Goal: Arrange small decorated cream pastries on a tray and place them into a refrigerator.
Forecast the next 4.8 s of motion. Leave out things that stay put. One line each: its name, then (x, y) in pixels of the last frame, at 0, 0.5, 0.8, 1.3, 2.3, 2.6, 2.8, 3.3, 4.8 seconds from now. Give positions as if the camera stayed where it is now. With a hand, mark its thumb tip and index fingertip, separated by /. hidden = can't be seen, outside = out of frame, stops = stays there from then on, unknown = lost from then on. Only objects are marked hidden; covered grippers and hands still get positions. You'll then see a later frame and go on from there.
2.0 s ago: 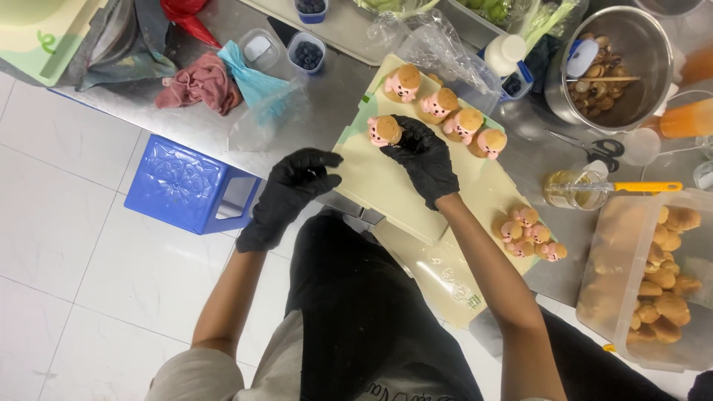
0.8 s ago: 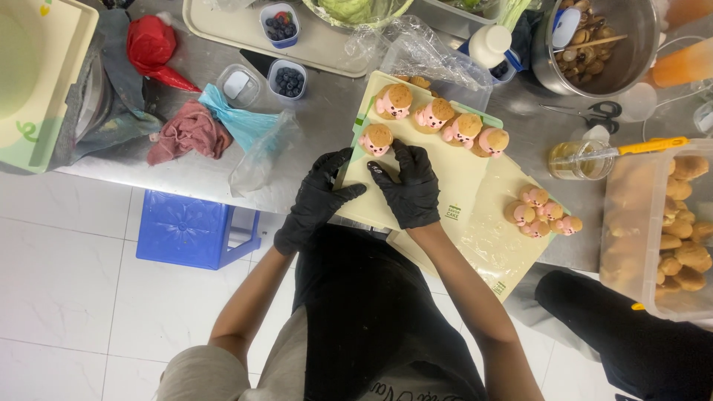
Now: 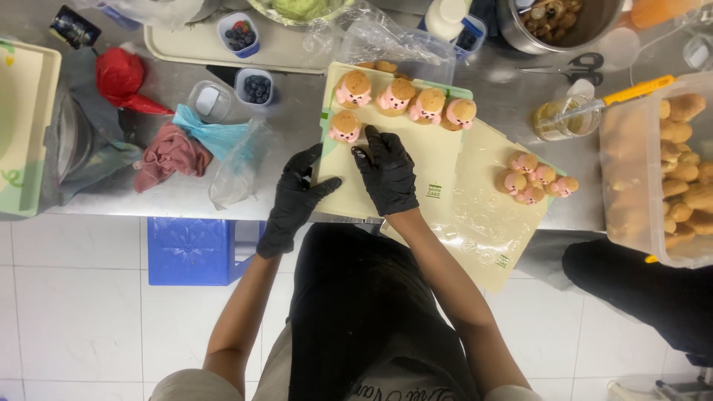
pink-faced cream puff: (563, 187) (563, 187) (563, 187) (576, 179) (575, 182) (579, 185) (584, 188) (605, 203) (451, 121)
left hand: (339, 183)/(320, 149) (297, 216)/(303, 209) (432, 241)/(432, 223) (448, 183)/(448, 160) (435, 159)/(444, 152) (434, 159)/(443, 149) (429, 165)/(436, 153) (465, 210)/(470, 187) (424, 220)/(435, 198)
right hand: (361, 150)/(371, 126) (510, 262)/(502, 248) (542, 209)/(565, 187) (545, 190)/(557, 164) (550, 190)/(563, 181) (553, 192)/(567, 187) (558, 196)/(573, 191) (569, 213)/(581, 195) (450, 143)/(463, 121)

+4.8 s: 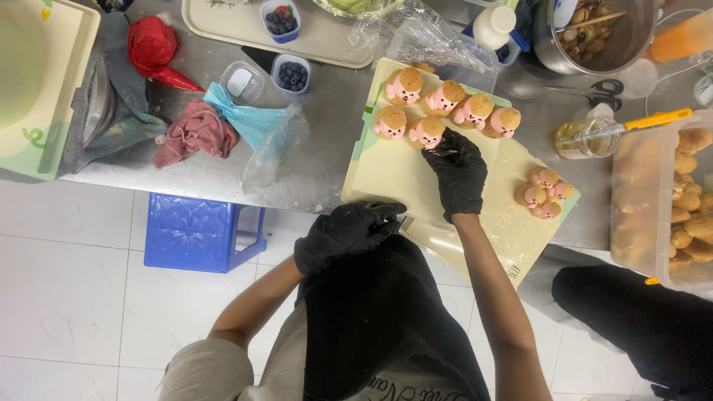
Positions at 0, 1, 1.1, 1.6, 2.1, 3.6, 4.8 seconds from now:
pink-faced cream puff: (427, 131) (436, 113) stops
pink-faced cream puff: (546, 208) (546, 208) (546, 208) (546, 208) (549, 206) (526, 203) (537, 212)
left hand: (391, 229)/(404, 208) (458, 282)/(471, 254) (472, 256)/(479, 218) (473, 203)/(483, 172) (484, 202)/(486, 176) (484, 234)/(481, 213) (464, 233)/(463, 215)
right hand: (427, 154)/(442, 134) (516, 249)/(521, 235) (507, 232)/(529, 218) (489, 217)/(517, 202) (502, 212)/(534, 202) (504, 222)/(514, 198) (513, 221)/(523, 208)

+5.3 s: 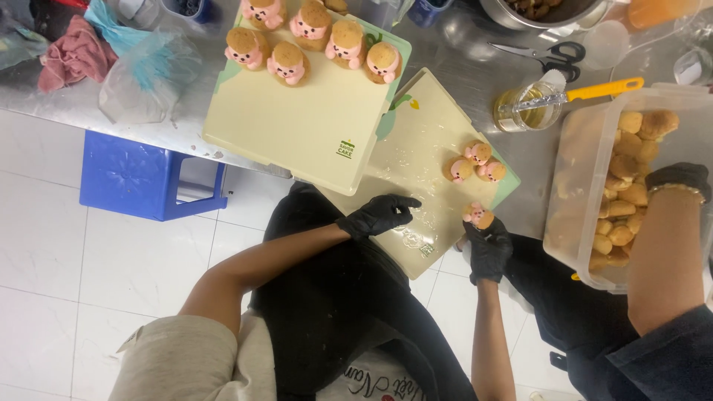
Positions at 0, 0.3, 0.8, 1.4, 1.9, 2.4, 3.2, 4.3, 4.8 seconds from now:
pink-faced cream puff: (478, 215) (426, 178) (347, 106) (356, 97) (365, 101) (355, 95) stops
pink-faced cream puff: (459, 169) (459, 169) (459, 169) (459, 169) (459, 169) (459, 169) (475, 176) (475, 182) (476, 188)
left hand: (408, 217)/(417, 203) (398, 249)/(414, 240) (313, 204)/(323, 183) (322, 176)/(319, 148) (325, 186)/(327, 153) (320, 186)/(322, 153) (462, 180)/(465, 158) (460, 184)/(461, 168) (460, 189)/(465, 172)
right hand: (466, 224)/(480, 217) (418, 192)/(432, 163) (362, 126)/(363, 91) (382, 117)/(390, 104) (389, 118)/(394, 109) (418, 175)/(426, 156) (464, 193)/(486, 175) (474, 193)/(481, 188) (478, 197)/(483, 192)

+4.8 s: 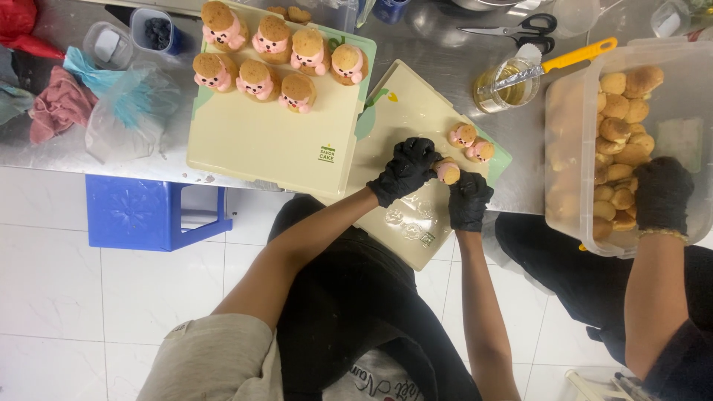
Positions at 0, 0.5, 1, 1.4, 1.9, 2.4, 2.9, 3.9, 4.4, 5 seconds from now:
pink-faced cream puff: (447, 172) (426, 180) (339, 108) (336, 106) stops
pink-faced cream puff: (480, 150) (480, 150) (480, 150) (480, 150) (480, 150) (480, 150) (480, 153) (484, 151) (485, 146) (489, 138)
left hand: (435, 175)/(437, 157) (404, 192)/(398, 159) (345, 170)/(326, 135) (348, 187)/(346, 160) (353, 196)/(347, 169) (436, 187)/(438, 153) (446, 156)/(452, 122) (454, 150)/(450, 130) (462, 147)/(456, 129) (459, 142)/(450, 130)
right hand: (453, 181)/(457, 175) (440, 189)/(444, 185) (360, 122)/(366, 119) (358, 122)/(362, 111) (378, 142)/(382, 113) (480, 182)/(499, 162) (468, 171)/(482, 139) (473, 164)/(487, 151) (475, 158)/(488, 150) (483, 153)/(488, 144)

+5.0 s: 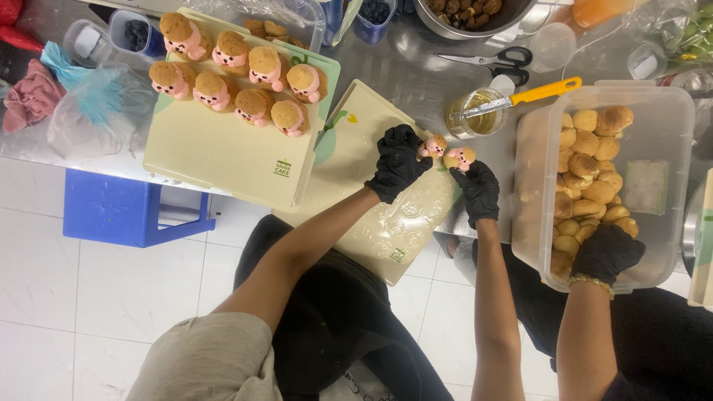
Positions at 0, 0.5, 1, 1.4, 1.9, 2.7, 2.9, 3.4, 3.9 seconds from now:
cream square tray: (239, 114) (239, 114) (239, 114) (239, 114) (239, 114) (239, 114) (239, 114) (267, 123) (282, 124)
pink-faced cream puff: (432, 146) (437, 198) (206, 165) (208, 129) (213, 132) (208, 129) (209, 129) (222, 128) (222, 128)
pink-faced cream puff: (459, 158) (470, 158) (366, 185) (236, 148) (239, 138) stops
left hand: (429, 160)/(421, 148) (428, 217)/(417, 185) (212, 189)/(171, 156) (201, 148)/(179, 117) (200, 151)/(176, 117) (194, 145)/(164, 118) (194, 145)/(166, 119) (184, 163)/(204, 152) (198, 167)/(223, 164)
right hand: (454, 172)/(461, 164) (466, 173)/(473, 163) (369, 201)/(378, 176) (240, 167)/(254, 144) (249, 160)/(259, 129) (244, 166)/(253, 147) (250, 181)/(252, 158) (337, 207)/(336, 194) (361, 182)/(355, 175)

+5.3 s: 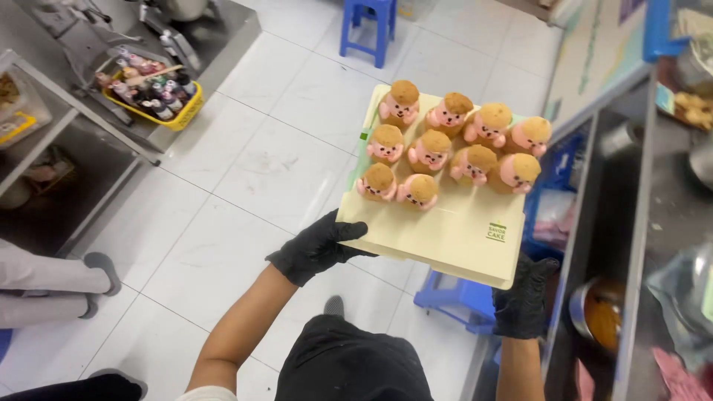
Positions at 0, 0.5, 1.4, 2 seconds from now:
cream square tray: (440, 189) (401, 105) (328, 143) (409, 96)
left hand: (365, 225)/(382, 210) (326, 166)/(337, 142) (257, 194)/(268, 155) (332, 136)/(344, 113)
right hand: (550, 261)/(504, 242) (543, 246)/(495, 226) (462, 143)/(434, 145) outside

